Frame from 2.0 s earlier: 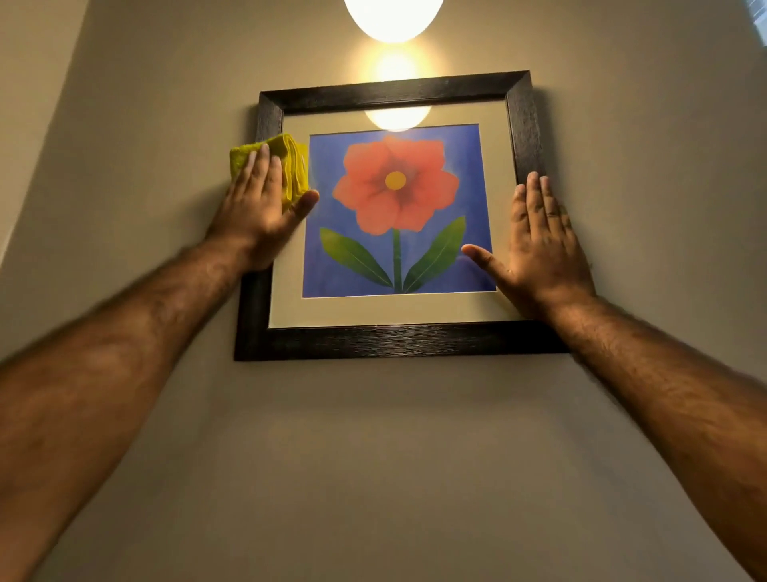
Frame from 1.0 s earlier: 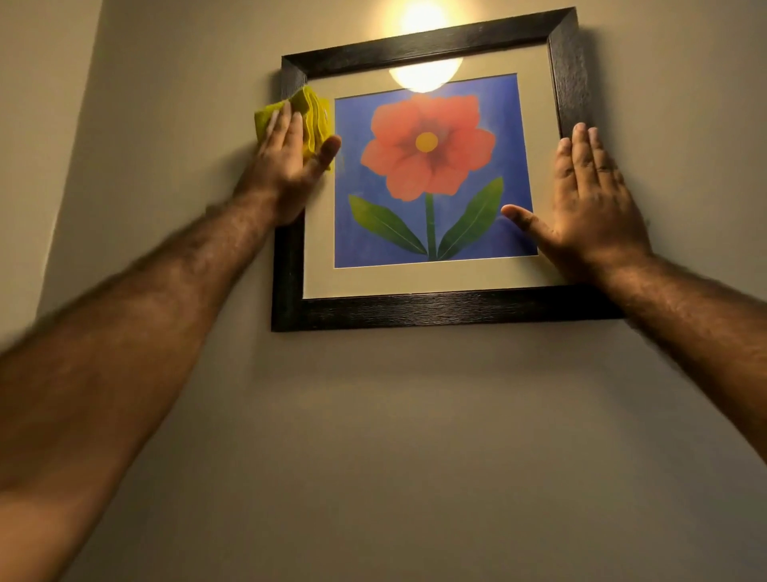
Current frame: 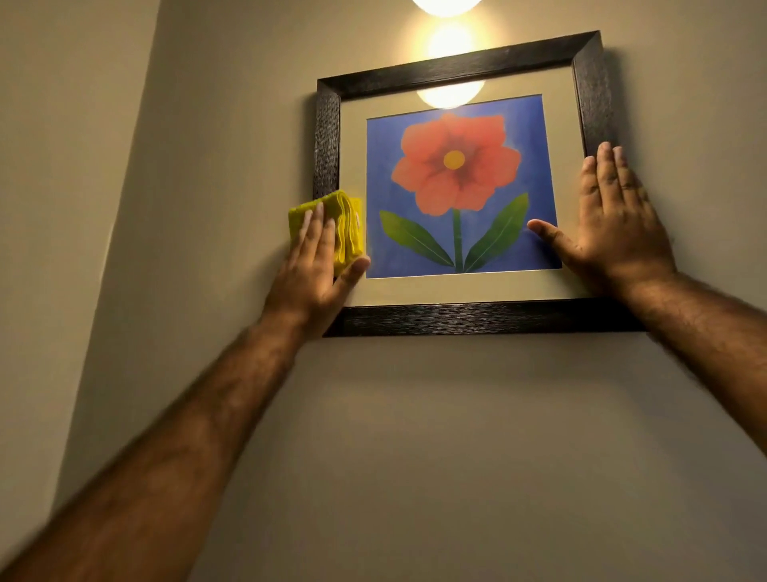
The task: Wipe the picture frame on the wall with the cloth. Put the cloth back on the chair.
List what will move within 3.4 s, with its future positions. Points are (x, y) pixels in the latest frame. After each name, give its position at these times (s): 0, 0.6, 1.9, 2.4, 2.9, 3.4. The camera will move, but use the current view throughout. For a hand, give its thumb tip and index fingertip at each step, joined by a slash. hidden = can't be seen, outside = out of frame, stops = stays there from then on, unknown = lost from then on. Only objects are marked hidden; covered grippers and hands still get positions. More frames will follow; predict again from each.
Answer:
folded yellow cloth: (326, 230) (329, 196) (257, 254) (34, 514) outside hidden
left hand: (362, 250)/(326, 211) (324, 184)/(313, 160) (232, 242)/(227, 236) outside outside unknown
right hand: (537, 222)/(602, 156) (539, 218)/(601, 156) (258, 275)/(285, 275) (36, 544)/(70, 532) outside unknown

